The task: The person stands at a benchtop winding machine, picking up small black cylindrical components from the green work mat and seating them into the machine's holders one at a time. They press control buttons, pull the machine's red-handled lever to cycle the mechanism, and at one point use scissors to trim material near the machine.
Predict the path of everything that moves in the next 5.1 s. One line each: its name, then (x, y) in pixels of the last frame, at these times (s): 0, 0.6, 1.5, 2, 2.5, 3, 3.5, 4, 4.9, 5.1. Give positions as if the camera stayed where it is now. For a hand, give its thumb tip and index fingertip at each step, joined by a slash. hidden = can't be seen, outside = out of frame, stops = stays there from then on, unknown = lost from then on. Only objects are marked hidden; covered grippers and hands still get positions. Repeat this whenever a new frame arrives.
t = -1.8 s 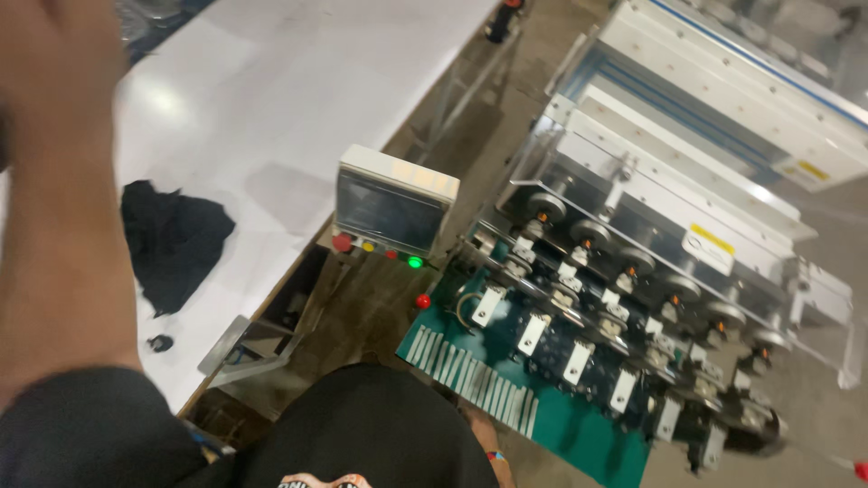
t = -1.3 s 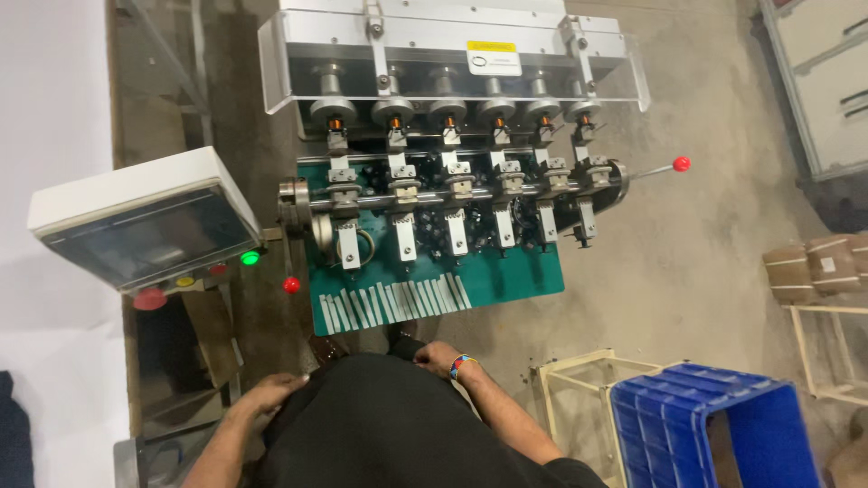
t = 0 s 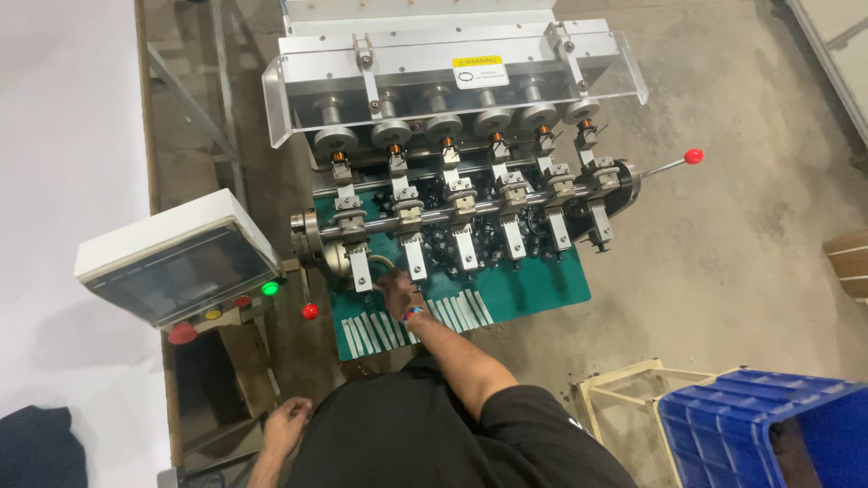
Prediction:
roll of masking tape: (378, 271) (431, 338) (540, 346) (532, 345) (534, 351) (546, 363) (544, 359) (526, 343) (532, 346) (521, 348)
white tape strip: hidden hidden (529, 318) (525, 318) (518, 333) (523, 330) (529, 327) (530, 308) (522, 304) (522, 304)
left hand: (317, 388)/(318, 386) (432, 342)/(423, 329) (531, 294)/(528, 288) (529, 295)/(528, 284) (522, 304)/(514, 280) (533, 331)/(515, 311) (532, 303)/(527, 295) (528, 294)/(526, 282) (517, 297)/(512, 291) (517, 296)/(513, 286)
right hand: (382, 285)/(374, 279) (432, 358)/(433, 350) (529, 323)/(520, 340) (522, 323)/(512, 340) (514, 328)/(513, 348) (532, 342)/(521, 356) (531, 333)/(520, 348) (510, 320)/(508, 333) (520, 323)/(510, 340) (504, 323)/(500, 337)

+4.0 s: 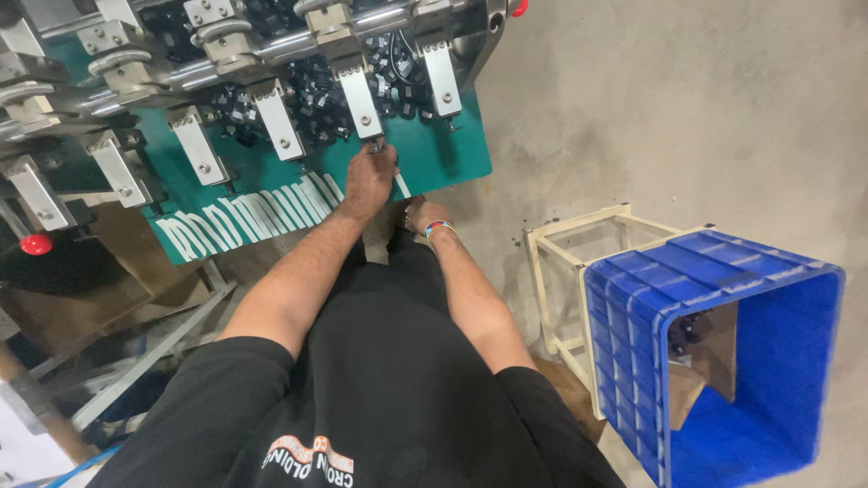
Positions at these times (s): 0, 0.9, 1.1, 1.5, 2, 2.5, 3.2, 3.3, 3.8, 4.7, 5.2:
roll of masking tape: (414, 220) (410, 229) (404, 227) (399, 236) (403, 228) (389, 236) (387, 228) (381, 227) (387, 236) (382, 241) (373, 233)
white tape strip: hidden (394, 192) (390, 186) (382, 178) stops
white tape strip: hidden hidden hidden hidden (384, 195) (372, 180) stops
white tape strip: hidden hidden hidden hidden hidden hidden hidden hidden (366, 199) (352, 186) (352, 186)
white tape strip: hidden hidden hidden hidden hidden hidden hidden hidden hidden (357, 204) (343, 184)
left hand: (403, 163)/(397, 147) (391, 166)/(384, 158) (390, 165)/(385, 150) (400, 226)/(383, 198) (386, 171)/(375, 154) (389, 225)/(372, 205) (370, 186)/(349, 160) (376, 213)/(358, 188) (366, 175)/(349, 157) (350, 159)/(347, 163) (366, 218)/(347, 192)
right hand: (397, 190)/(402, 203) (400, 198)/(391, 217) (387, 195)/(389, 209) (376, 238)/(379, 229) (390, 198)/(382, 219) (360, 233)/(367, 223) (364, 209)/(370, 221) (353, 224)/(361, 224) (371, 205)/(367, 227) (364, 212)/(360, 233) (345, 236)/(353, 231)

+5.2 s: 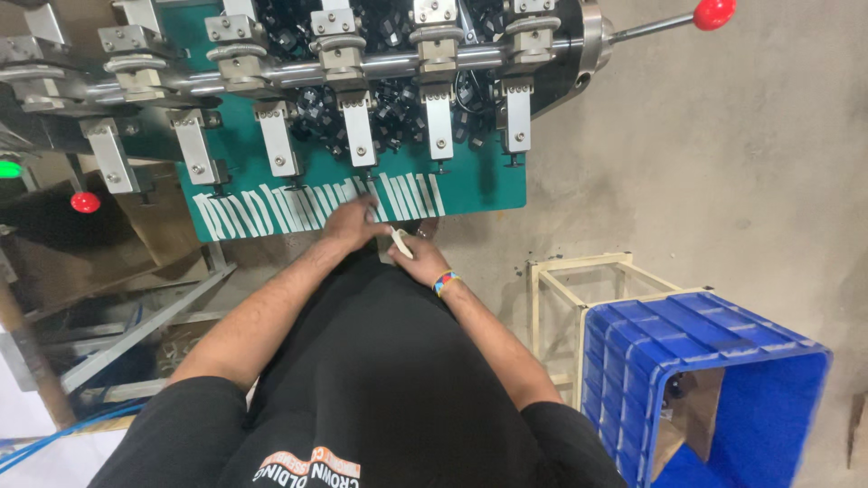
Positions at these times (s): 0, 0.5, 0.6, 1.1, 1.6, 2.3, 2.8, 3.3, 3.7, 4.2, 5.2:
roll of masking tape: (401, 244) (400, 246) (400, 246) (446, 258) (484, 281) (473, 225) (223, 131) stops
white tape strip: hidden (390, 213) (388, 209) hidden hidden (378, 191) stops
left hand: (400, 229)/(386, 202) (387, 176)/(385, 176) (386, 175)/(385, 173) (404, 195)/(396, 162) (423, 182)/(430, 169) (338, 255)/(326, 250) (334, 305)/(340, 302) (349, 297)/(342, 285) (339, 272)/(330, 274) (342, 235)/(334, 239) (288, 255)/(290, 261)
right hand: (378, 243)/(384, 239) (390, 219)/(380, 236) (389, 214)/(380, 234) (433, 232)/(427, 248) (479, 267)/(472, 276) (454, 241)/(458, 234) (332, 236)/(314, 218) (507, 284)/(514, 280) (475, 283)/(477, 279) (468, 276)/(467, 266) (457, 231)/(451, 226)

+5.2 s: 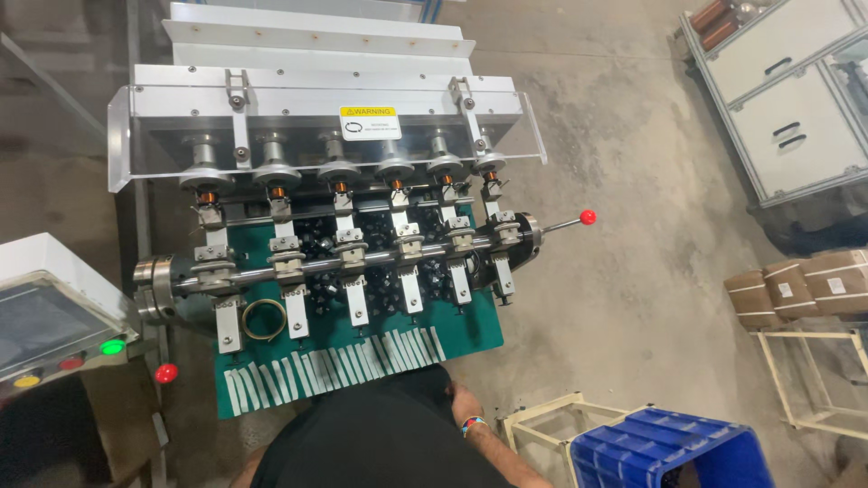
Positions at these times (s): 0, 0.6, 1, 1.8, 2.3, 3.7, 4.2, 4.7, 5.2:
left hand: (296, 431)/(290, 443) (291, 436)/(286, 448) (299, 428)/(294, 440) (297, 422)/(295, 433) (308, 413)/(308, 424) (124, 349)/(143, 363) (154, 316)/(172, 320) (152, 319)/(155, 339) (83, 341)/(140, 333)
right hand: (449, 381)/(441, 379) (425, 395)/(426, 387) (424, 398)/(425, 390) (423, 403)/(428, 394) (429, 389)/(430, 383) (594, 192)/(573, 197) (550, 195)/(556, 200) (558, 202)/(562, 219) (528, 246)/(512, 256)

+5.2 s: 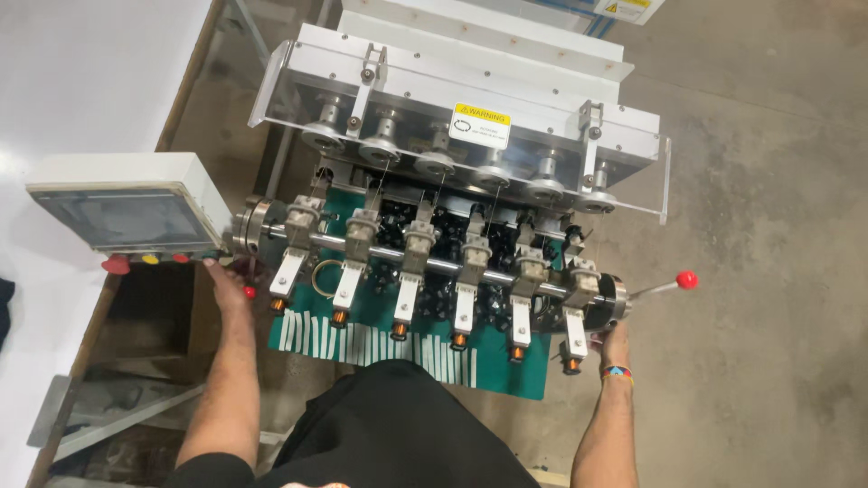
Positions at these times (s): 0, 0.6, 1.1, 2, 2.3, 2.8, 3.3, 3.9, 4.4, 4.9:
black-handled scissors: hidden hidden hidden (443, 340) (432, 342) (412, 346) (409, 352) (406, 355) (416, 366) (449, 373)
left hand: (198, 245)/(240, 253) (261, 301)/(290, 305) (354, 373)/(328, 408) (279, 442)/(282, 454) (319, 375)/(321, 383) (317, 373)/(317, 384) (315, 380)/(320, 384) (321, 381)/(319, 381) (328, 383)/(327, 380) (351, 387)/(348, 388)
right hand: (617, 308)/(595, 311) (573, 317)/(570, 319) (514, 298)/(530, 278) (438, 352)/(456, 334) (427, 352)/(443, 332) (401, 357)/(419, 339) (395, 363)/(416, 349) (394, 370)/(413, 352) (404, 378)/(422, 361) (443, 387)/(452, 368)

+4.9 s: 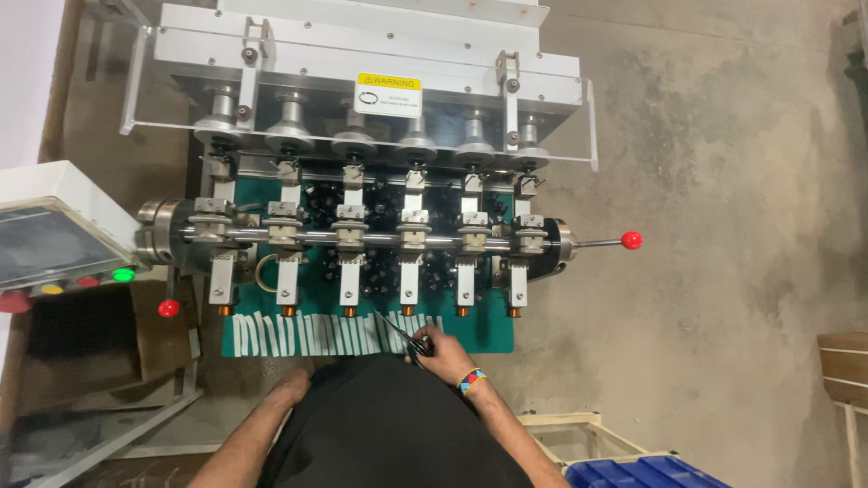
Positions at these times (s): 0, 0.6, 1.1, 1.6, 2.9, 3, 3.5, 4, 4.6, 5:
black-handled scissors: (414, 343) (634, 237) (561, 235) (590, 233) (453, 229) (454, 228) (435, 222) (393, 225) (339, 225) (306, 216)
left hand: (319, 377)/(317, 379) (509, 263)/(508, 257) (525, 211)/(512, 213) (506, 213)/(495, 213) (423, 193)/(413, 197) (423, 186)/(413, 192) (362, 185)/(346, 188) (362, 188)/(354, 192) (317, 190)/(306, 194) (249, 179)/(238, 183)
right hand: (410, 358)/(416, 338) (633, 272)/(634, 218) (561, 257)/(555, 216) (591, 252)/(591, 220) (459, 244)/(456, 204) (462, 240)/(458, 206) (437, 255)/(446, 203) (403, 241)/(402, 204) (340, 248)/(352, 201) (310, 250)/(326, 195)

